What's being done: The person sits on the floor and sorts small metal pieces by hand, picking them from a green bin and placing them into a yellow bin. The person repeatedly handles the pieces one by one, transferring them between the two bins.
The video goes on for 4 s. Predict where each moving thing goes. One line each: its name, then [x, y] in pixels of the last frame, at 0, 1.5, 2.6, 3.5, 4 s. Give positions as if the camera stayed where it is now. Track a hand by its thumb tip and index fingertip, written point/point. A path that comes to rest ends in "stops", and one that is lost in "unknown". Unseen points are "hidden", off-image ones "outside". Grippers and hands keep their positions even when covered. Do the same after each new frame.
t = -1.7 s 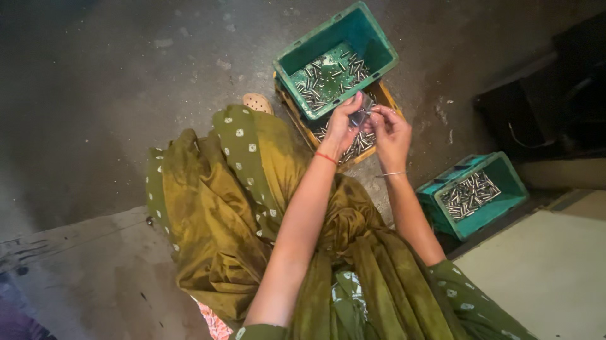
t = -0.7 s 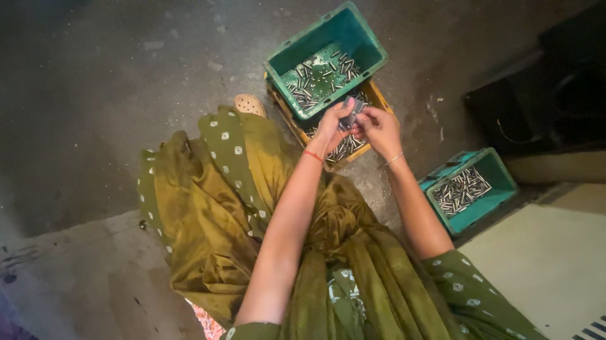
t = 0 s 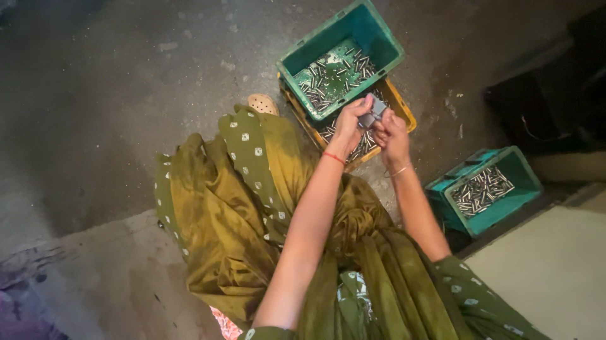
small flat metal gauge: [372, 111] [370, 107] [355, 101] [361, 106] [362, 106]
left hand: [368, 96]/[375, 104] [364, 93]/[374, 99] [341, 87]/[356, 90] [354, 90]/[364, 92] [350, 91]/[361, 91]
right hand: [388, 110]/[383, 123] [382, 113]/[383, 105] [380, 112]/[382, 101] [373, 111]/[372, 105] [379, 117]/[379, 109]

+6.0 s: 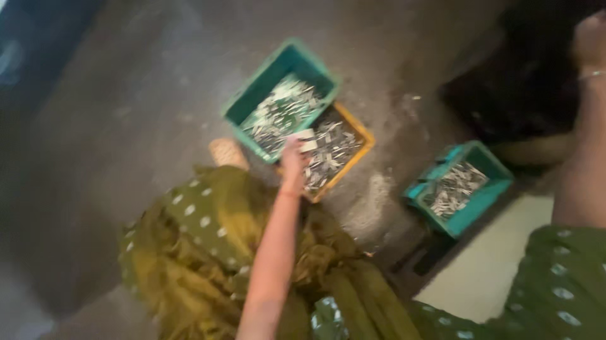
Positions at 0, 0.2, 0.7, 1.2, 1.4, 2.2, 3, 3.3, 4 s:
small flat metal gauge: [305, 141] [329, 152] [355, 169] hidden hidden hidden hidden hidden hidden
green plastic bin: [282, 100] [282, 100] [282, 100] [282, 100] [282, 100] [282, 100] [286, 102] [291, 109] [274, 103]
handful of small metal pins: hidden hidden hidden hidden hidden [302, 123] [303, 152] [314, 160] [314, 157]
left hand: [294, 138]/[300, 137] [325, 142]/[330, 147] [362, 171]/[357, 169] [382, 173]/[373, 167] [382, 168]/[373, 163] [396, 182]/[394, 179] [404, 178]/[397, 177] [401, 179]/[396, 175] [367, 166]/[359, 160]

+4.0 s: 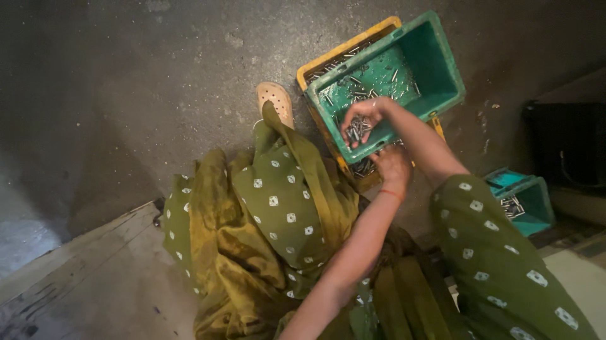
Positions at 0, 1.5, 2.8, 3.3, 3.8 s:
small flat metal gauge: hidden [378, 67] [362, 58] [380, 70] [380, 75]
handful of small metal pins: [358, 127] [370, 102] [358, 89] [370, 95] [375, 99]
left hand: [404, 150]/[397, 141] [360, 68]/[376, 74] [340, 68]/[360, 67] [356, 73]/[375, 75] [360, 76]/[377, 82]
right hand: [335, 132]/[337, 145] [394, 102]/[377, 99] [371, 124]/[377, 104] [381, 121]/[386, 108] [400, 106]/[401, 98]

